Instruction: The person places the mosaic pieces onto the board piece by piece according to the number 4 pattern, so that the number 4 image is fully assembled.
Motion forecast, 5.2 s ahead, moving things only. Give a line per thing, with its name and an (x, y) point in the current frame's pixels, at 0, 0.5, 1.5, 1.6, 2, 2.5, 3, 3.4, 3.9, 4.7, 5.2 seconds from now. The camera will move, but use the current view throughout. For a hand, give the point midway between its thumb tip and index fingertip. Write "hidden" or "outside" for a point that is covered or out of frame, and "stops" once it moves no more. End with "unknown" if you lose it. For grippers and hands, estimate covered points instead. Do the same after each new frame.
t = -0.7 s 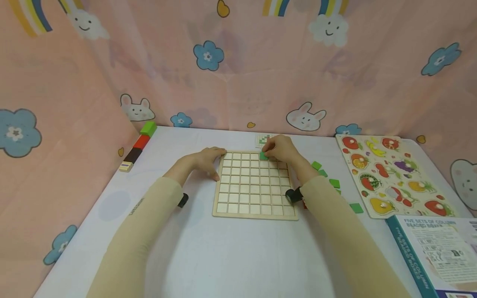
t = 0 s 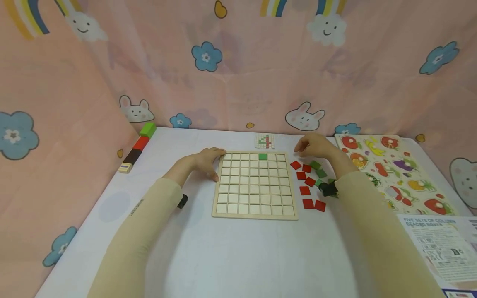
green square mosaic tile: (321, 173) (322, 173) (281, 154) (273, 155) (255, 162) stops
bright green square mosaic tile: (315, 166) (315, 166) (315, 166) (315, 166) (315, 166) (315, 166) (315, 166) (314, 162) (301, 153) (245, 170) (244, 172)
right hand: (299, 153) (323, 172) (283, 152) (274, 153) (256, 160) (267, 158) (314, 162) (312, 164) (302, 153) (246, 168) (267, 158)

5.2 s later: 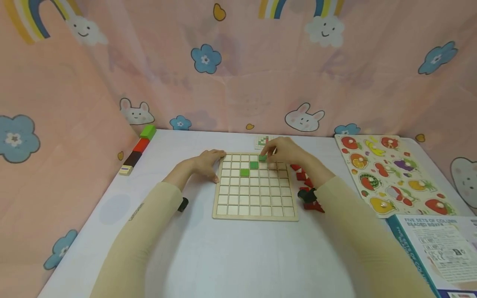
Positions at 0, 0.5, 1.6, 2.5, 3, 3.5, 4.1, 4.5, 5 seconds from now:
bright green square mosaic tile: (334, 183) (334, 183) (320, 166) (250, 171) (235, 180) stops
right hand: (266, 159) (333, 178) (323, 168) (251, 167) (235, 179) (235, 181) (267, 167) (312, 175) (320, 184)

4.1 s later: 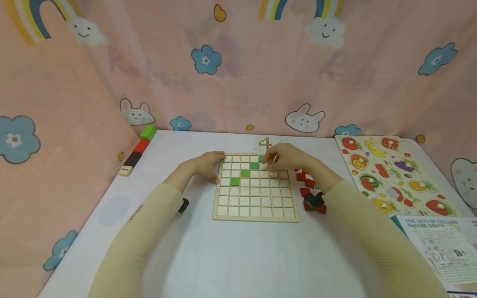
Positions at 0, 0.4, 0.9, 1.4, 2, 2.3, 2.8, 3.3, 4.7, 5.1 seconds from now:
green square mosaic tile: (320, 185) (320, 185) (320, 184) (297, 168) (234, 187) (234, 190) stops
bright green square mosaic tile: (336, 194) (336, 194) (336, 194) (336, 194) (336, 194) (336, 194) (336, 194) (336, 194) (330, 190) (303, 179)
right hand: (268, 168) (312, 175) (320, 184) (297, 168) (236, 184) (235, 188) (238, 189) (301, 175) (331, 190) (306, 180)

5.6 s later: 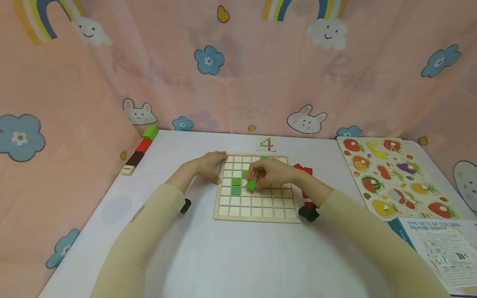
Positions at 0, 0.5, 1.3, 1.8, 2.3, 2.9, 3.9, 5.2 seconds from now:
green square mosaic tile: (359, 211) (359, 211) (359, 211) (341, 196) (329, 187) (278, 174) (257, 191) (257, 192)
right hand: (254, 185) (247, 189) (337, 196) (332, 198) (330, 189) (278, 175) (261, 187) (299, 165)

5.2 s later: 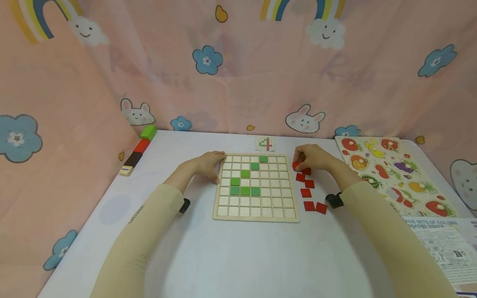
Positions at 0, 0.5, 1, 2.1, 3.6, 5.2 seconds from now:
red square mosaic tile: (296, 166) (273, 160) (264, 166) stops
red square mosaic tile: (306, 171) hidden hidden (306, 168) (264, 174) (264, 174)
red square mosaic tile: (300, 177) (300, 177) (300, 177) (300, 177) (300, 177) (266, 179)
right hand: (297, 165) (274, 158) (266, 165) (308, 170) (284, 165) (268, 178)

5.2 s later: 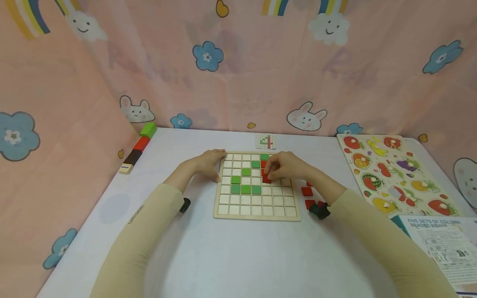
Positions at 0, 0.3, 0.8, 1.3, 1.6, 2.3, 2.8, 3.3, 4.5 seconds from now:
red square mosaic tile: (309, 184) (309, 184) (309, 184) (306, 176) (302, 171) (266, 190) stops
red square mosaic tile: (307, 191) (307, 191) (307, 191) (307, 191) (307, 191) (307, 191) (307, 191) (306, 191) (267, 198)
right hand: (269, 176) (268, 179) (305, 175) (310, 178) (303, 171) (268, 188) (279, 184) (306, 191) (271, 196)

